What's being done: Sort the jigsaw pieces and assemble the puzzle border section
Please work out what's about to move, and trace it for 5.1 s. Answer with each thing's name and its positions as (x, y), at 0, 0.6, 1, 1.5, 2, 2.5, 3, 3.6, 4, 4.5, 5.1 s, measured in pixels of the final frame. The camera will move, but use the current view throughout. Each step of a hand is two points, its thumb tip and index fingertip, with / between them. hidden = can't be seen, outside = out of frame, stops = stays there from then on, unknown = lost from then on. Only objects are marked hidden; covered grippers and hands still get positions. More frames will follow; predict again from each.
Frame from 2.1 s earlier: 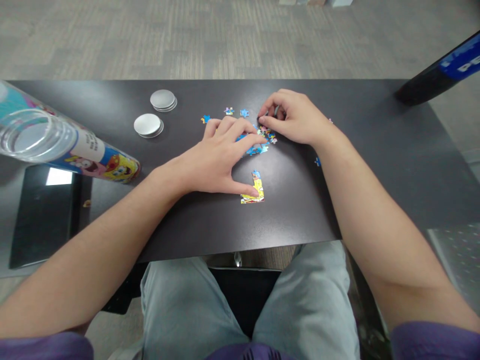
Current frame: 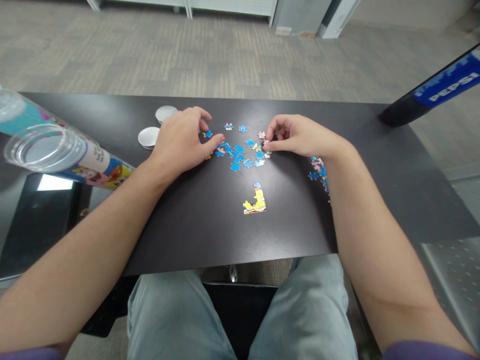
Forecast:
pink edge puzzle piece: (266, 143) (238, 172) (226, 198) (225, 208) stops
left hand: (220, 138)/(212, 123) (221, 136)/(216, 126) (219, 135)/(211, 117) (225, 145)/(215, 127) (230, 136)/(219, 129) (219, 118)/(216, 125) (220, 134)/(218, 136) (227, 156)/(223, 149) (224, 142)/(223, 144) (225, 156)/(223, 149) (228, 157)/(224, 153)
right hand: (255, 153)/(267, 142) (223, 179)/(238, 165) (220, 201)/(228, 195) (245, 151)/(253, 150) (257, 156)/(272, 145) (263, 156)/(269, 146) (256, 149)/(262, 143) (253, 144)/(255, 141) (255, 137)/(258, 132) (262, 127)/(264, 125) (258, 131)/(262, 129)

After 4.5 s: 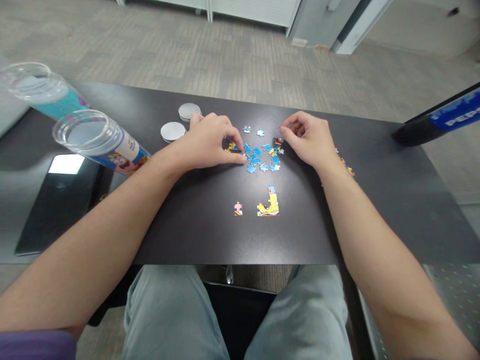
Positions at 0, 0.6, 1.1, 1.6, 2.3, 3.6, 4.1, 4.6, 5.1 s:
blue puzzle piece with pink tip: (245, 157) (245, 158) (248, 153) (253, 152) (259, 141) (262, 140) (260, 151) (242, 169) (242, 169)
left hand: (239, 157)/(238, 151) (244, 159)/(240, 155) (249, 153)/(245, 150) (253, 149)/(250, 145) (259, 153)/(256, 140) (260, 158)/(255, 145) (259, 146)/(252, 144) (230, 123)/(230, 120) (236, 139)/(242, 130)
right hand: (278, 134)/(281, 131) (274, 137)/(277, 135) (269, 132)/(274, 135) (242, 164)/(259, 153) (251, 148)/(262, 145) (253, 144)/(266, 151) (251, 150)/(262, 150) (240, 167)/(247, 167) (269, 136)/(272, 136)

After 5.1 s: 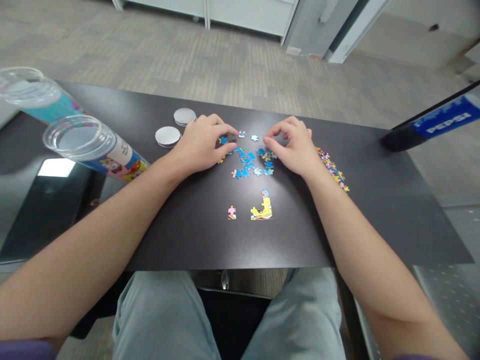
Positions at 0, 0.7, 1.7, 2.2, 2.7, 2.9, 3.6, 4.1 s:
purple, blue and white edge puzzle piece: (241, 134) (240, 139) (246, 140) (251, 147) (238, 203) (240, 208) (238, 213) (237, 215)
left hand: (230, 144)/(237, 135) (237, 142)/(241, 140) (241, 142)/(240, 137) (248, 145)/(244, 139) unknown
right hand: (263, 141)/(266, 141) (260, 143)/(259, 142) (251, 142)/(255, 143) (246, 153)/(254, 152) (240, 199)/(240, 201) (244, 205)/(239, 209) (247, 207)/(241, 210) (236, 217)/(241, 210)

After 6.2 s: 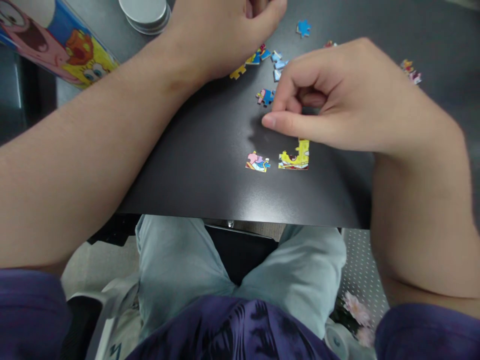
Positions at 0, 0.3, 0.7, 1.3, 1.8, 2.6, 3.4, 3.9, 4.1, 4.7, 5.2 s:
pink edge puzzle piece: (253, 161) (253, 161) (253, 161) (253, 161) (246, 148) (244, 145) (250, 145) (250, 146) (250, 144) (258, 154) (259, 160)
purple, blue and white edge puzzle piece: (263, 165) (263, 165) (263, 165) (263, 165) (257, 153) (255, 146) (260, 147) (260, 147) (259, 145) (268, 157) (268, 162)
left hand: (269, 8)/(269, 26) (273, 24)/(281, 21) (286, 1)/(279, 9) (254, 166)/(238, 142) (253, 154)/(234, 144) (255, 150)/(239, 143) (257, 159)/(253, 145) (258, 153)/(254, 143) (260, 152)/(256, 146) (265, 159)/(265, 155) (264, 161)/(271, 160)
right hand: (263, 123)/(288, 124) (278, 75)/(294, 83) (285, 54)/(305, 67) (275, 46)/(268, 58) (289, 22)/(273, 36) (316, 10)/(325, 29) (397, 32)/(384, 48) (324, 102)/(324, 112) (316, 107)/(315, 114) (307, 105)/(314, 113) (307, 112)/(310, 113)

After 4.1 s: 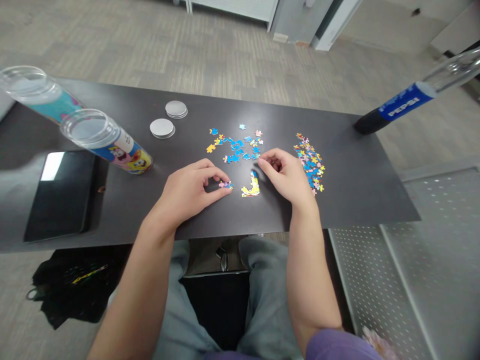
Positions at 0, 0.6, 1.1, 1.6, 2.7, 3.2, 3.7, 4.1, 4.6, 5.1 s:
pink edge puzzle piece: (223, 185) (228, 190) (228, 193) (232, 193) hidden (232, 193) stops
purple, blue and white edge puzzle piece: (228, 185) (234, 191) (234, 194) stops
pale multicolored puzzle piece: (259, 142) (259, 142) (259, 142) (259, 142) (259, 142) (259, 142) (259, 142) (259, 142) (266, 152) (268, 155)
left hand: (230, 189)/(227, 185) (233, 192)/(233, 190) (232, 194)/(236, 193) (235, 194)/(238, 192) (238, 184)/(238, 187) (215, 178)/(213, 176) (216, 179)/(216, 179) stops
right hand: (256, 161)/(258, 164) (250, 160)/(256, 164) (253, 163)/(253, 164) (247, 163)/(250, 164) (252, 163)/(253, 164) (271, 166)/(270, 162) (257, 159)/(249, 145) (263, 156)/(255, 140) (267, 156)/(266, 153) (262, 158)/(270, 157)

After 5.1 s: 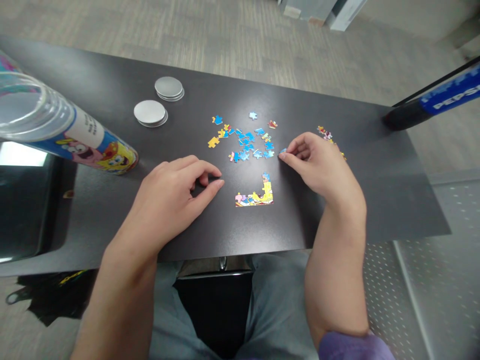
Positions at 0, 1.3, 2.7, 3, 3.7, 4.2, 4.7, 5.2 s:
red edge puzzle piece: (273, 125) (273, 125) (277, 127) (288, 135) (293, 162) (291, 165) (248, 185) (230, 202)
left hand: (218, 180)/(218, 181) (237, 183)/(237, 157) (234, 178)/(232, 161) (233, 178)/(229, 162) (233, 182)/(227, 160) (232, 182)/(228, 160) (244, 190)/(240, 173) (249, 205)/(231, 200)
right hand: (276, 155)/(286, 155) (270, 153)/(262, 143) (260, 149)/(261, 131) (269, 160)/(269, 144) (282, 178)/(277, 155) (289, 168)/(292, 170) (247, 182)/(255, 177) (242, 172)/(243, 160)

